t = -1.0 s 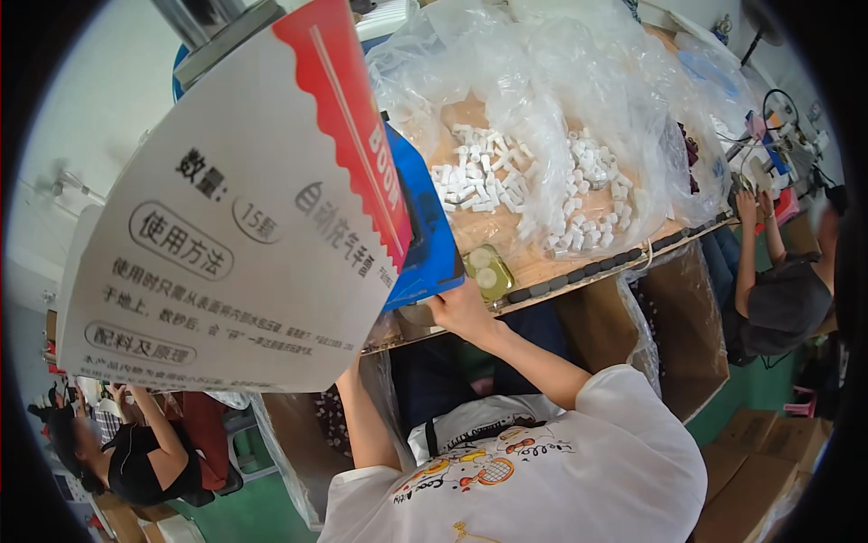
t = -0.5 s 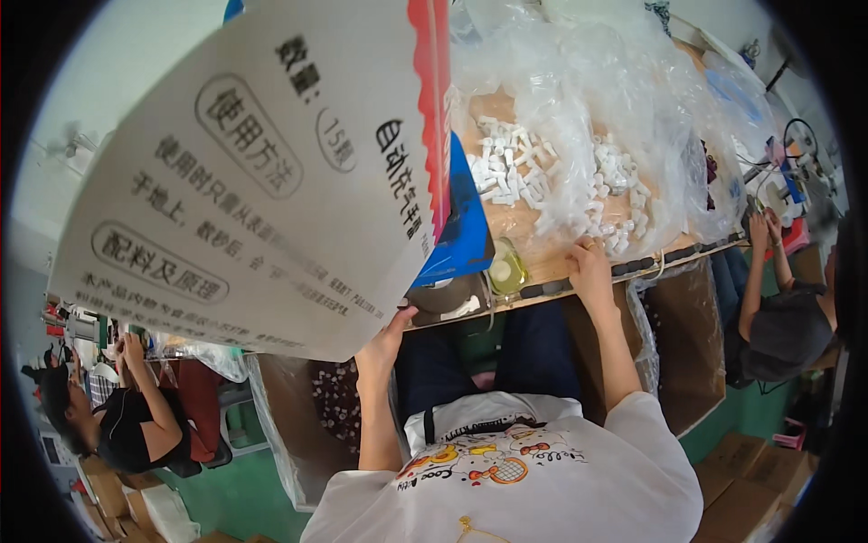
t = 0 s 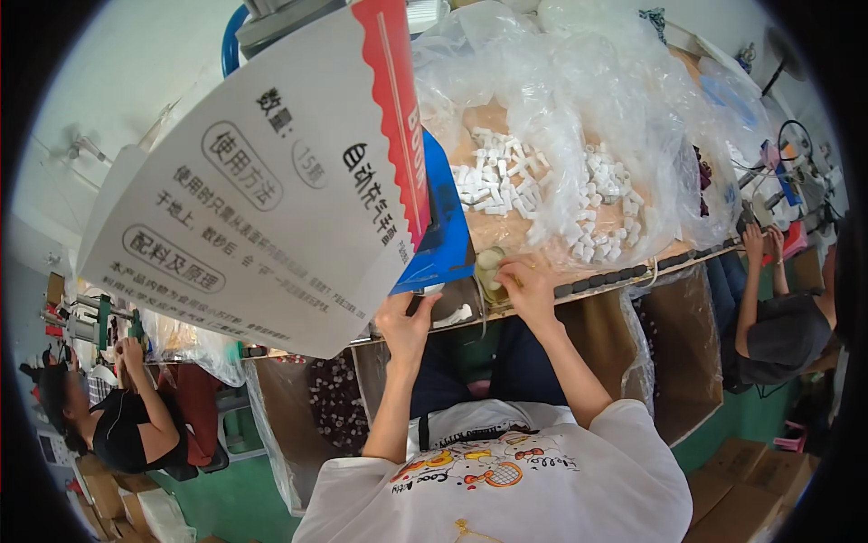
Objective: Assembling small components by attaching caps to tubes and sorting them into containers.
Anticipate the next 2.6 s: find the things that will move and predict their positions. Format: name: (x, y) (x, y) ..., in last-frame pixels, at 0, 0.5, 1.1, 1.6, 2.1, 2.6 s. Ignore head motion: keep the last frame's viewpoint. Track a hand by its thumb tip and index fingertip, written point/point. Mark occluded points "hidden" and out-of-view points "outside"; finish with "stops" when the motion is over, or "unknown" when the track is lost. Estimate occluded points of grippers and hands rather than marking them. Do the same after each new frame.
left hand: (436, 292)/(422, 283) (437, 291)/(427, 277) (442, 292)/(423, 291) (441, 298)/(427, 285) (365, 280)/(355, 275) (433, 288)/(422, 269)
right hand: (507, 271)/(508, 269) (443, 282)/(439, 274) (492, 211)/(490, 201) (461, 257)/(458, 249) (429, 295)/(432, 291) (538, 244)/(546, 235)

